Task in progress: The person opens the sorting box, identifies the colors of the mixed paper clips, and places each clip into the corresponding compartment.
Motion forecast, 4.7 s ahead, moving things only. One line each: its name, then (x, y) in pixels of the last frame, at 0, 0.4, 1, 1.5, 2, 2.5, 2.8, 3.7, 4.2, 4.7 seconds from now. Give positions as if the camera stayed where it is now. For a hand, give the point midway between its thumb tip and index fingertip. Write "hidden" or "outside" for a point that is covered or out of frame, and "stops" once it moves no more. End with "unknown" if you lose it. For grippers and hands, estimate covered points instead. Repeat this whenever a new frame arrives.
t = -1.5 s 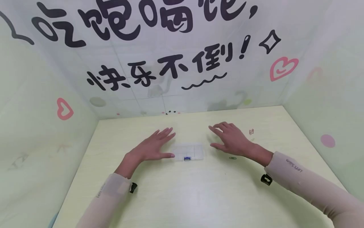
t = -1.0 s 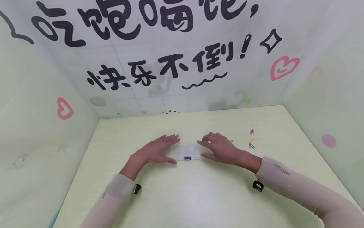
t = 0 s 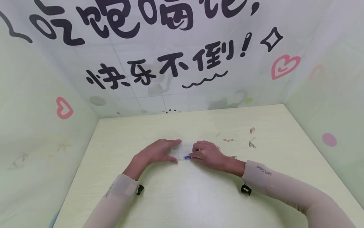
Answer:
left hand: (174, 152) (174, 152) (174, 152) (174, 152) (174, 151) (174, 152) (174, 152) (174, 149) (172, 140) (169, 127)
right hand: (186, 157) (185, 159) (185, 158) (185, 161) (190, 154) (194, 148) stops

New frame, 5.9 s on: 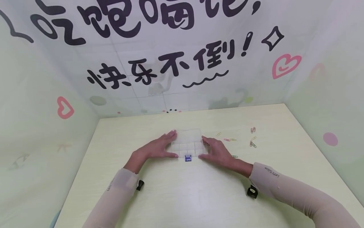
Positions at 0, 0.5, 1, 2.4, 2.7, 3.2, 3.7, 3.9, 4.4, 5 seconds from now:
pink paper clip: hidden hidden hidden (217, 147) (217, 148) (214, 145) (204, 142) (202, 142) (199, 143) (198, 143)
right hand: (196, 146) (199, 144) (209, 142) (213, 148) (213, 148) (211, 144) (202, 142) (199, 142) (195, 142) (198, 140)

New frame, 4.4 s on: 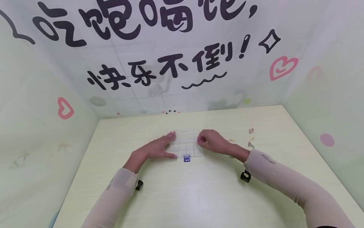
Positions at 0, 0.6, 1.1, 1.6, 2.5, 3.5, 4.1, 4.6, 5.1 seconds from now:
pink paper clip: hidden hidden hidden hidden (225, 141) (218, 139) (204, 139) (198, 142) (197, 143)
right hand: (194, 143) (196, 141) (205, 139) (213, 138) (221, 141) (216, 140) (201, 139) (194, 143) (195, 142)

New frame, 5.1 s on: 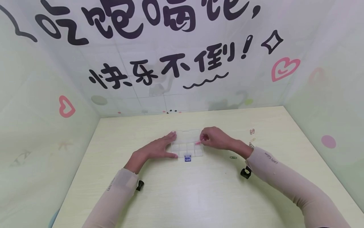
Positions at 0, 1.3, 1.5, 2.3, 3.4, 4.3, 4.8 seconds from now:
green paper clip: (233, 158) (233, 158) (233, 158) (233, 157) (228, 153) (206, 149) (199, 149)
right hand: (196, 142) (219, 138) (223, 141) (229, 158) (226, 154) (204, 148) (196, 148)

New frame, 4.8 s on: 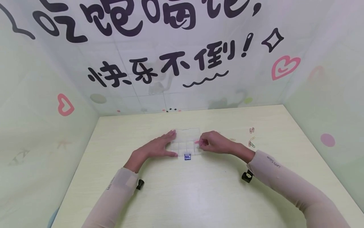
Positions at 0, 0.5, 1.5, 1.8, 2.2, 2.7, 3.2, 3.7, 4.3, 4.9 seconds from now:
right hand: (196, 147) (195, 148) (217, 141) (224, 140) (237, 136) (246, 138) (248, 145) (247, 146) (248, 146) (246, 141)

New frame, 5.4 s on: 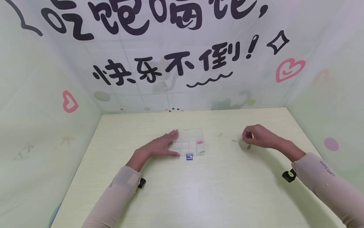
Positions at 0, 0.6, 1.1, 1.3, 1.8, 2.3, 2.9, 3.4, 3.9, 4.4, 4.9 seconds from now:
green paper clip: (242, 140) (228, 139) (215, 141) (211, 142) (203, 146) (200, 149) stops
right hand: (240, 140) (226, 140) (214, 141) (209, 142) (201, 145) (197, 147) (202, 143) (212, 136) (217, 132) stops

